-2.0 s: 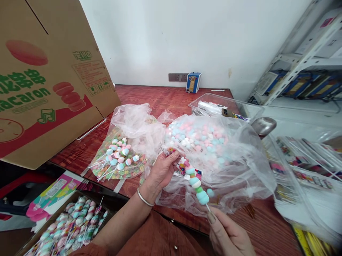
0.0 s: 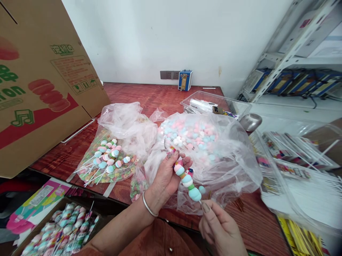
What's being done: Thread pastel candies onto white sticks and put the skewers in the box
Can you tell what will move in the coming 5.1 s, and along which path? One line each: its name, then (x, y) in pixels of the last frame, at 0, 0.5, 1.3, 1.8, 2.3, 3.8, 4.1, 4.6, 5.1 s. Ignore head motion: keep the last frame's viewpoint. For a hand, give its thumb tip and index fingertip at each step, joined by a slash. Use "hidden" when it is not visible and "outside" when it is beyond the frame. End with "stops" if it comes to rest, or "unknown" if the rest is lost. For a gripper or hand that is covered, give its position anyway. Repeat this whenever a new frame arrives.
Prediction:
pastel candy skewer with blue end: (188, 181) (192, 179) (195, 178) (197, 177) (197, 176) (196, 172) (197, 165) (194, 169) (199, 169)
printed clear candy wrapper: (172, 153) (175, 156) (184, 158) (187, 158) (186, 155) (191, 159) (195, 160) (192, 164) (198, 165)
left hand: (178, 152)/(178, 154) (182, 152)/(182, 156) (186, 155)/(195, 163) (192, 157)/(190, 158) (193, 159)/(199, 163) (199, 158)/(201, 156) (204, 162)/(209, 165) (196, 154)/(196, 160) (205, 162)/(205, 163)
right hand: (204, 203)/(198, 211) (204, 207)/(202, 200) (207, 194)/(202, 210) (206, 199)/(202, 197) (207, 194)/(199, 202) (208, 193)/(206, 206) (206, 192)/(202, 191) (203, 198)/(196, 204) (208, 193)/(203, 205)

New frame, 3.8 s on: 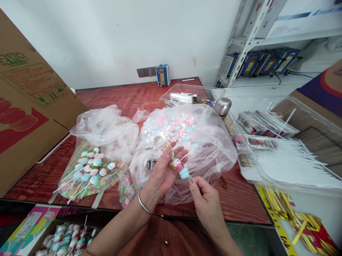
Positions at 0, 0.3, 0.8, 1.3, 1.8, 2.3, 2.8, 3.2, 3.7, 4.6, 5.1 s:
pastel candy skewer with blue end: (175, 163) (175, 156) (173, 161) (178, 160) (175, 163) (175, 158) (180, 151) (182, 155) (186, 177) (198, 165) (208, 169)
printed clear candy wrapper: (168, 151) (173, 152) (170, 156) (176, 156) (174, 160) (175, 158) (180, 152) (182, 157) (186, 180) (197, 165) (207, 170)
gold twist tie: hidden hidden hidden hidden hidden hidden hidden hidden hidden (225, 180) (194, 176)
left hand: (174, 149)/(178, 147) (180, 152)/(186, 154) (172, 146)/(174, 152) (181, 152)/(183, 153) (169, 144)/(176, 148) (178, 149)/(182, 153) (196, 166)/(200, 166) (195, 170)/(200, 171) (197, 202)/(196, 201) (188, 172)/(190, 178) (190, 175)/(194, 169)
right hand: (189, 180)/(189, 192) (187, 180)/(184, 179) (185, 186)/(180, 193) (189, 180)/(187, 192) (189, 184)/(184, 198) (186, 180)/(185, 186) (192, 174)/(189, 169) (195, 179)/(193, 181) (195, 202)/(190, 211) (228, 190)/(224, 193) (197, 178)/(195, 188)

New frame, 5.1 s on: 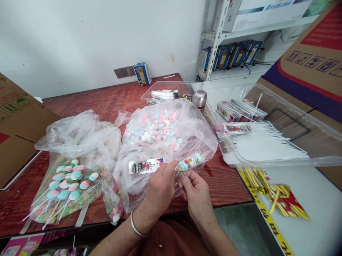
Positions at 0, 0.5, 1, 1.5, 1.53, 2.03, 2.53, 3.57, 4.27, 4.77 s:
pastel candy skewer with blue end: (191, 162) (183, 152) (185, 153) (184, 151) (183, 151) (186, 154) (166, 195) (156, 169) hidden hidden
printed clear candy wrapper: (190, 163) (182, 154) (184, 154) (183, 151) (183, 151) (185, 155) (166, 195) (156, 170) hidden hidden
gold twist tie: (179, 171) (175, 169) (178, 172) (170, 168) (170, 168) (175, 167) (179, 176) hidden hidden hidden
left hand: (175, 171)/(178, 165) (179, 168)/(178, 169) (180, 169)/(183, 172) (173, 169)/(175, 169) (173, 168)/(175, 169) (173, 172)/(177, 167) (177, 172)/(179, 177) (156, 184)/(165, 175) unknown
right hand: (181, 173)/(181, 183) (180, 170)/(181, 166) (184, 171)/(183, 177) (183, 173)/(182, 175) (182, 173)/(181, 173) (174, 172)/(174, 173) (178, 177)/(180, 184) unknown

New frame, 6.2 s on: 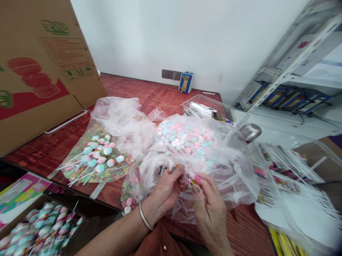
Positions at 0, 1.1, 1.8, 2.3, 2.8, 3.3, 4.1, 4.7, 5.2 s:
printed clear candy wrapper: (184, 176) outside (112, 156) (152, 158) (162, 161) (169, 161) (172, 163) (179, 168) (180, 166)
pastel candy skewer with green jellies: hidden (89, 155) (143, 168) (166, 178) (190, 188) (187, 193) (190, 190) (195, 192) (197, 190)
left hand: (185, 167)/(182, 172) outside (102, 147)/(102, 149) (153, 152)/(153, 153) (167, 156)/(165, 156) (172, 152)/(172, 156) (180, 154)/(179, 161) (193, 165)/(188, 167) (193, 165)/(191, 168)
right hand: (196, 187)/(191, 179) (71, 149)/(69, 154) (146, 188)/(143, 185) unknown

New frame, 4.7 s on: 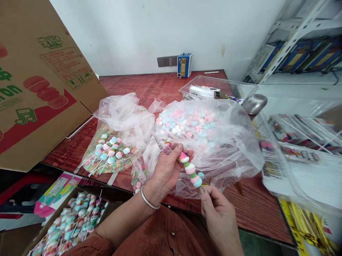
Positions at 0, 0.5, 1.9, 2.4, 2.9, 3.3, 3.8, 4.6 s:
printed clear candy wrapper: (173, 150) (175, 149) (185, 150) (186, 147) (188, 148) (190, 151) (191, 151) (185, 151)
pastel candy skewer with green jellies: (190, 169) (192, 168) (195, 166) (196, 164) (196, 164) (198, 165) (197, 164) (189, 158)
left hand: (184, 144)/(181, 148) (185, 145)/(184, 149) (192, 148)/(193, 146) (189, 145)/(198, 153) (196, 150)/(193, 143) (192, 144)/(196, 151) (193, 147)/(196, 148) (185, 140)/(186, 143)
right hand: (200, 188)/(198, 197) (205, 187)/(203, 193) (206, 186)/(200, 193) (205, 189)/(201, 184) (209, 183)/(202, 191) (210, 188)/(204, 188) (209, 182)/(206, 193) (208, 187)/(204, 181)

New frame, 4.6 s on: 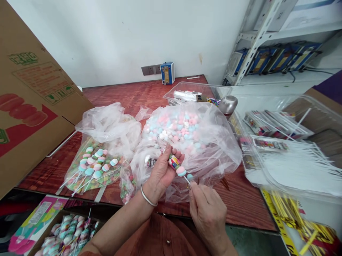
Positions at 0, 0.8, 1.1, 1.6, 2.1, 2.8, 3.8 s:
printed clear candy wrapper: (170, 156) (172, 156) (173, 161) (176, 160) (172, 158) (178, 160) (181, 156)
pastel candy skewer with green jellies: (174, 162) (176, 162) (175, 165) (177, 163) (175, 162) (177, 159) (180, 152)
left hand: (169, 145)/(171, 148) (175, 148)/(178, 152) (168, 147)/(174, 153) (175, 150)/(181, 157) (174, 148)/(178, 155) (178, 154)/(186, 161) (194, 170)/(197, 163)
right hand: (193, 188)/(189, 183) (190, 186)/(186, 187) (192, 186)/(189, 197) (189, 179)/(184, 191) (189, 181)/(186, 193) (191, 176)/(188, 188) (192, 172)/(190, 179)

